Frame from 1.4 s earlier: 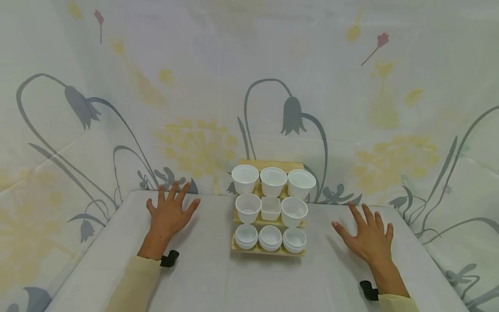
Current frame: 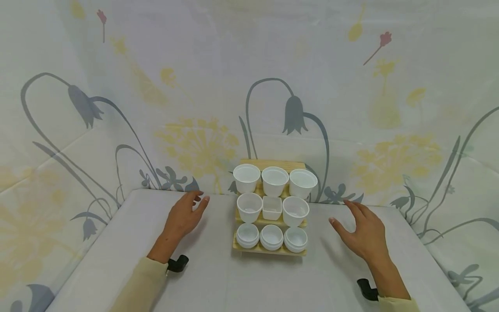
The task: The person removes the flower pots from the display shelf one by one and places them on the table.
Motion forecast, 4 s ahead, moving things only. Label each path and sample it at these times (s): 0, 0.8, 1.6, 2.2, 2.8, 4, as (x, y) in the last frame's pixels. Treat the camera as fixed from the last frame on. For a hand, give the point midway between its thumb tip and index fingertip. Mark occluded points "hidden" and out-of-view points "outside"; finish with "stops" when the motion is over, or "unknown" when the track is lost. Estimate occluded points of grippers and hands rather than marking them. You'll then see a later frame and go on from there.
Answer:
left hand: (208, 194) (221, 201) (232, 209) (237, 222) (240, 228) (241, 230)
right hand: (339, 210) (335, 207) (331, 207) (324, 214) (313, 221) (298, 238)

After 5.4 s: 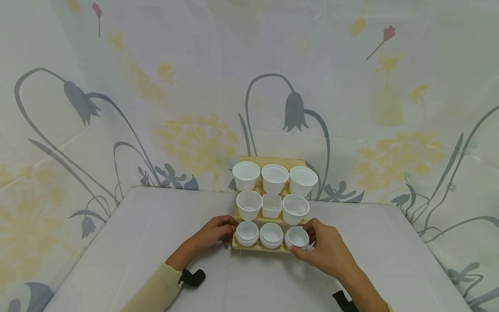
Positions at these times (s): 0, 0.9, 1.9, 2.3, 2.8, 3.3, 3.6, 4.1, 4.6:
small round white flower pot: (297, 238) (298, 241) (291, 244) (281, 250) (269, 257) (258, 261) (254, 262) (249, 261) (245, 263)
right hand: (298, 240) (299, 242) (292, 247) (280, 253) (269, 261) (259, 264) (256, 264) (251, 264) (247, 264)

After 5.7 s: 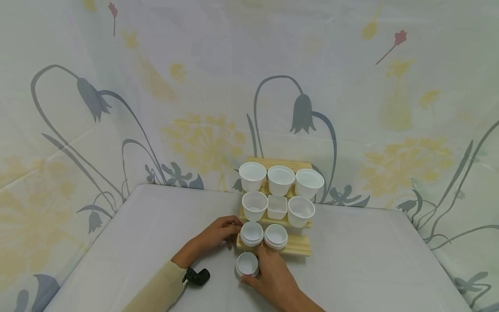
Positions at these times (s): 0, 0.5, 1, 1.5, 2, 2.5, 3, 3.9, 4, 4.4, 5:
right hand: (248, 265) (248, 264) (256, 260) (267, 250) (275, 241) (278, 236) (276, 237) (275, 237) (275, 237) (276, 239) (277, 242)

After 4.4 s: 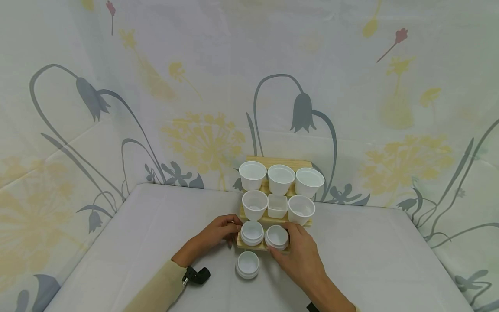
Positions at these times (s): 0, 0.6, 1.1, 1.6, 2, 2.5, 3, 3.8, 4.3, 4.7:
small round white flower pot: (277, 237) (278, 241) (279, 247) (278, 253) (277, 258) (275, 262) (274, 265) stops
right hand: (276, 238) (277, 241) (279, 247) (279, 254) (277, 258) (276, 262) (274, 266) stops

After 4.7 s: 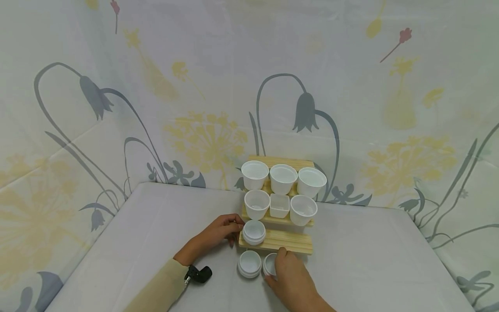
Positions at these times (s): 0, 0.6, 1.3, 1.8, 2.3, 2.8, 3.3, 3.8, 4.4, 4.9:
right hand: (275, 268) (276, 264) (284, 246) (291, 234) (282, 233) (273, 234) (265, 235) (259, 233) stops

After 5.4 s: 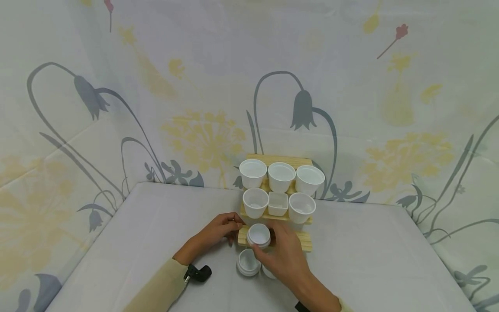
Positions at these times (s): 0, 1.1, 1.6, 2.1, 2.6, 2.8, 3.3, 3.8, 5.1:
small round white flower pot: (259, 236) (268, 242) (278, 248) (289, 252) (297, 260) (299, 262) (302, 264) (300, 266) (299, 267)
right hand: (259, 236) (269, 244) (279, 249) (289, 253) (298, 260) (300, 263) (302, 266) (301, 268) (306, 256)

